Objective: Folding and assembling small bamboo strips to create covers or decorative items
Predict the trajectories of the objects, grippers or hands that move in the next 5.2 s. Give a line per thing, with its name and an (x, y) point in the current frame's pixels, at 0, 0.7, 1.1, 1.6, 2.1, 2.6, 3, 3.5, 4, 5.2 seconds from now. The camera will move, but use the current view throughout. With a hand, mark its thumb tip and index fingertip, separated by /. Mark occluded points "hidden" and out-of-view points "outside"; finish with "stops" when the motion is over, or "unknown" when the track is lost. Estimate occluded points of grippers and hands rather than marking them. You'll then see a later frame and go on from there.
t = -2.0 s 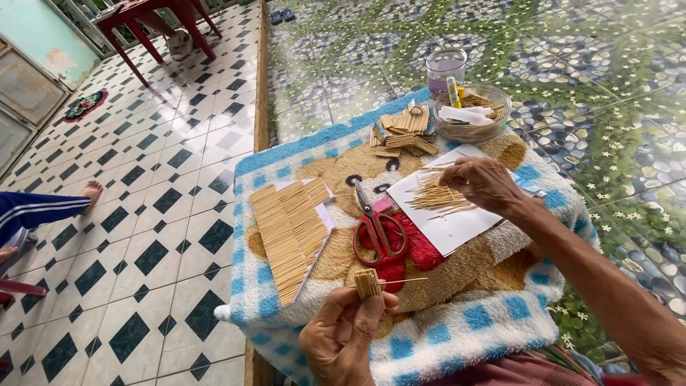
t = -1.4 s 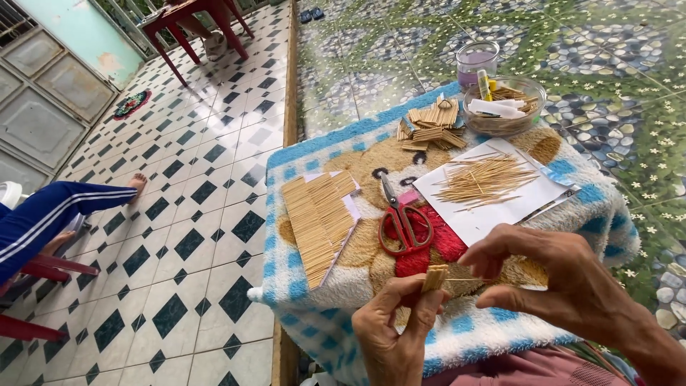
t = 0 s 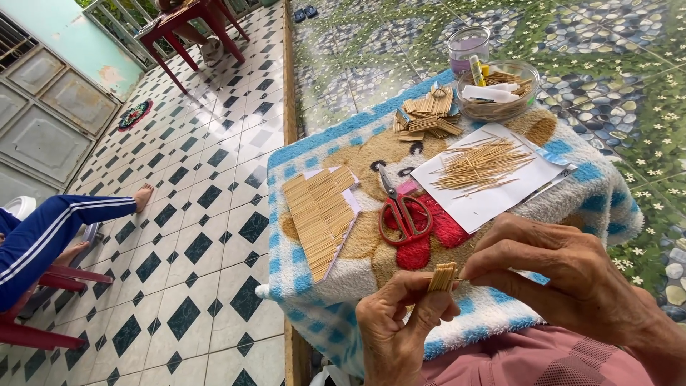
small bamboo stick panel: (443, 279) (460, 296) (450, 283) (447, 277) (429, 265) (451, 263) (467, 266) (466, 278) (483, 305) (498, 304)
left hand: (445, 290)/(451, 283) (454, 297)/(455, 287) (448, 290)/(448, 286) (442, 285)/(444, 276) (434, 282)/(431, 266) (456, 278)/(457, 269) (465, 281)/(463, 274) (458, 286)/(457, 278) (465, 301)/(466, 290) (459, 300)/(478, 303)
right hand: (476, 278)/(466, 273) (480, 290)/(482, 292) (474, 289)/(469, 280) (470, 281)/(469, 277) (454, 274)/(453, 267) (474, 271)/(472, 268) (494, 277)/(493, 274) (484, 284)/(487, 277) (501, 310)/(501, 298) (501, 309)/(512, 313)

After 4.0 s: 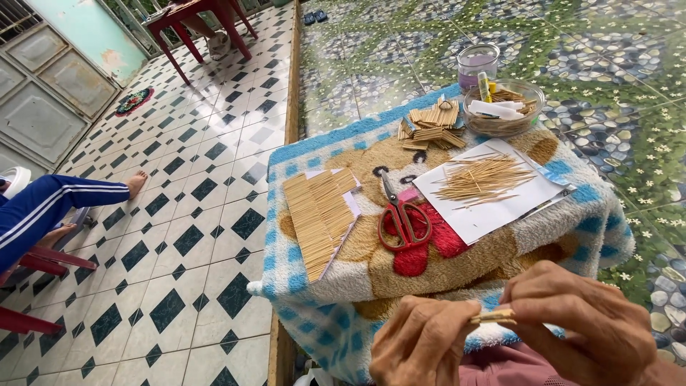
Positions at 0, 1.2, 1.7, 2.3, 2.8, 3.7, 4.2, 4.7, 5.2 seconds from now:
small bamboo stick panel: (492, 316) (507, 316) (497, 311) (491, 311) (488, 308) (482, 302) (472, 288) (468, 284) (480, 285)
left hand: (478, 311)/(477, 301) (470, 310)/(489, 314) (485, 314)/(479, 313) (487, 319)/(473, 315) (481, 319)/(469, 317) (478, 313)/(463, 310) (477, 299)/(457, 294) (473, 294)/(450, 290) (474, 288)/(462, 283)
right hand: (507, 322)/(508, 311) (508, 322)/(519, 327) (503, 319)/(512, 323) (500, 318)/(511, 324) (496, 316)/(507, 322) (492, 307)/(503, 312) (481, 297)/(496, 301) (475, 292)/(491, 300) (491, 293)/(495, 294)

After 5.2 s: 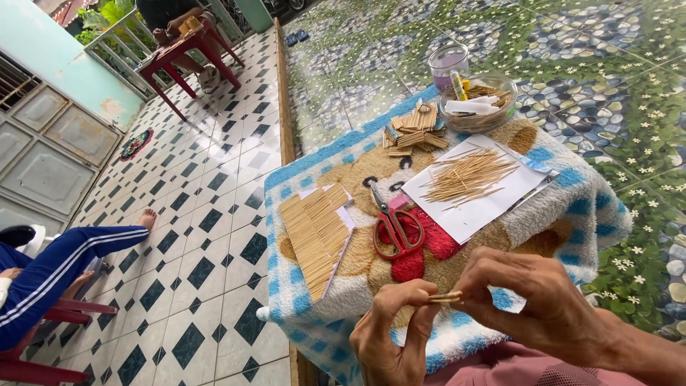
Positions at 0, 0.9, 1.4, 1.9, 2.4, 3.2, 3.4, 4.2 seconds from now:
small bamboo stick panel: (444, 297) (441, 293) (438, 287) (438, 273) (436, 280) (437, 288) stops
left hand: (439, 301)/(425, 298) (441, 297)/(426, 290) (437, 309)/(410, 307) (418, 298)/(431, 256) (431, 304)/(422, 253) (433, 313)/(432, 261) (433, 315)/(429, 261) (428, 297)/(423, 279)
right hand: (456, 303)/(460, 304) (454, 305)/(458, 307) (463, 294)/(461, 293) (471, 291)/(458, 272) (460, 285)/(454, 277) (456, 290)/(452, 285) (452, 292)/(451, 289) (456, 298)/(459, 288)

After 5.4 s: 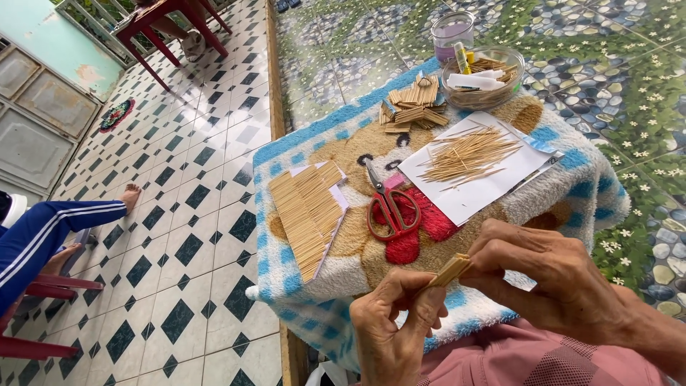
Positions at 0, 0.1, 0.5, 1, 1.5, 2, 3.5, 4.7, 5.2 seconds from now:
left hand: (443, 283)/(443, 284) (441, 282)/(443, 285) (443, 280)/(445, 282) (443, 291)/(429, 272) (446, 294)/(425, 283) (444, 292)/(424, 281) (420, 278)/(428, 247) (434, 295)/(434, 250) (441, 297)/(436, 256)
right hand: (463, 277)/(469, 278) (465, 278)/(465, 276) (466, 277)/(464, 270) (460, 284)/(467, 276) (461, 285)/(470, 285) (458, 285)/(469, 284) (476, 274)/(469, 258) (470, 274)/(464, 261) (472, 278)/(461, 262)

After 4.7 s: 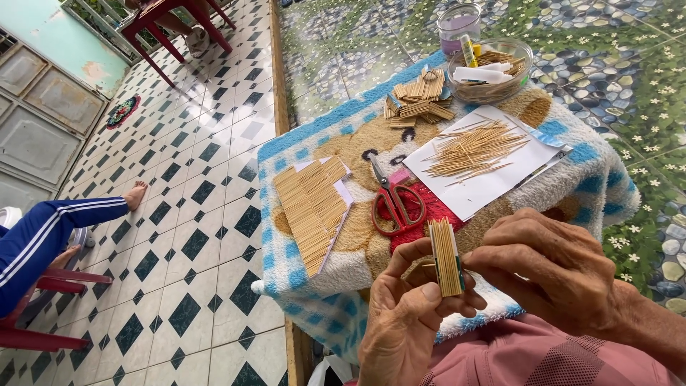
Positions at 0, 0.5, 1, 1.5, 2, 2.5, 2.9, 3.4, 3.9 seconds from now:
small bamboo stick panel: (446, 258) (445, 264) (446, 259) (448, 254) (440, 253) (435, 250) stops
left hand: (439, 289)/(440, 244) (446, 291)/(442, 250) (447, 285)/(444, 254) (452, 280)/(450, 251) (447, 279)/(439, 249) (441, 270)/(434, 245) (439, 271)/(430, 246) (442, 265)/(434, 244) (443, 267)/(433, 248)
right hand: (476, 268)/(470, 255) (478, 272)/(467, 257) (490, 273)/(471, 258) (500, 270)/(452, 249) (491, 270)/(447, 248) (483, 271)/(445, 248) (475, 268)/(441, 248) (473, 269)/(440, 247) (465, 261)/(449, 244)

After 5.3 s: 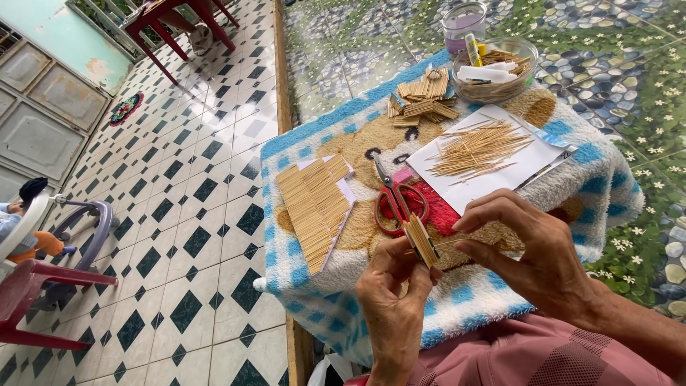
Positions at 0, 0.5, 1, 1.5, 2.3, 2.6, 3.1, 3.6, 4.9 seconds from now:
small bamboo stick panel: (420, 241) (430, 257) (430, 248) (422, 239) (419, 242) (420, 237) (417, 242) (402, 236) (428, 243)
left hand: (427, 261)/(423, 239) (420, 259)/(424, 245) (419, 257)/(426, 239) (424, 256)/(422, 237) (419, 261)/(417, 242) (425, 264)/(420, 244) (425, 262)/(419, 242) (410, 261)/(404, 241) (431, 264)/(433, 241)
right hand: (457, 249)/(463, 229) (438, 267)/(433, 257) (434, 257)/(435, 255) (430, 258)/(431, 259) (425, 261)/(431, 264) (429, 260)/(437, 258) (423, 261)/(432, 258) (422, 254)/(432, 252) (427, 266)/(414, 216)

